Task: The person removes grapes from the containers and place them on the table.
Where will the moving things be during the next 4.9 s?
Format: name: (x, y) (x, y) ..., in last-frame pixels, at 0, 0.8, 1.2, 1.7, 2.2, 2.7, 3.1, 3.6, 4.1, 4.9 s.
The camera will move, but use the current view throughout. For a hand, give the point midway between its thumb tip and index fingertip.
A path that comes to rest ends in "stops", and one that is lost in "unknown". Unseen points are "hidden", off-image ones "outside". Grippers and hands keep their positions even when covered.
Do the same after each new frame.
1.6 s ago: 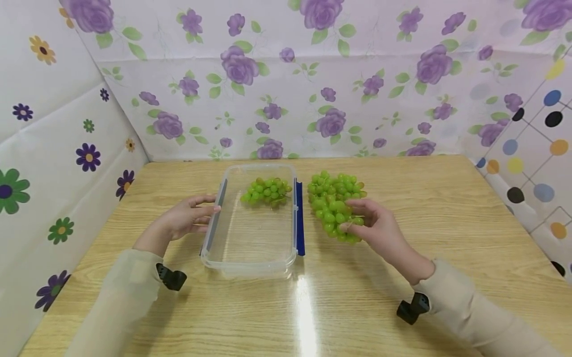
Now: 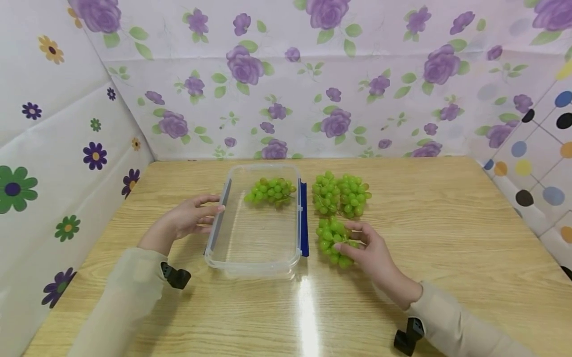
bunch of green grapes: (335, 242) (332, 250) (330, 251) (326, 250) stops
right hand: (336, 233) (333, 248) (333, 250) (333, 248) (332, 239) (327, 227) (317, 218) (308, 208) (298, 204) (285, 199)

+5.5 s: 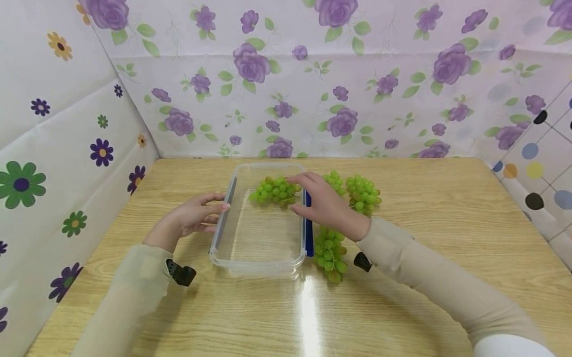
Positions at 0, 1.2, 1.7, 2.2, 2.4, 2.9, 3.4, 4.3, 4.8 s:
right hand: (285, 194) (276, 185) (276, 182) (273, 183) (271, 185) (268, 185) (271, 187) (273, 193) (272, 192)

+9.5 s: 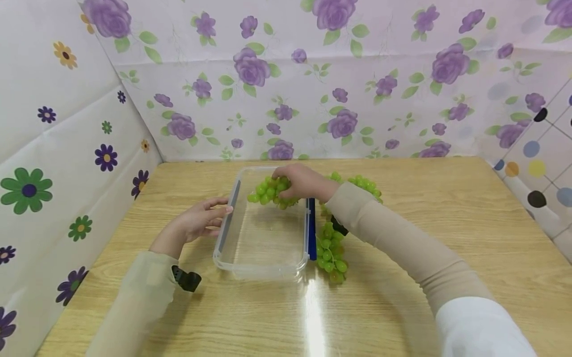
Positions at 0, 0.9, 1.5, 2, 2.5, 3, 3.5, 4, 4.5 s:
bunch of green grapes: (273, 191) (274, 189) (274, 189) (276, 186) (280, 185) (290, 183) (299, 184) (313, 186) (325, 189)
right hand: (273, 188) (271, 186) (274, 186) (276, 183) (281, 182) (291, 181) (300, 181) (314, 183) (327, 187)

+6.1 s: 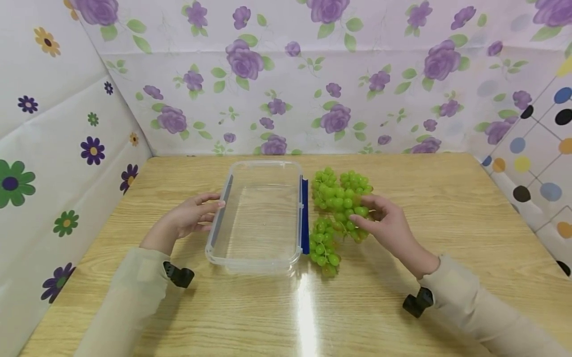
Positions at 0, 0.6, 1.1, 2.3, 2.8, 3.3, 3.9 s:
bunch of green grapes: (346, 210) (354, 220) (360, 228) (362, 236) stops
right hand: (348, 207) (356, 216) (361, 222) (363, 228) stops

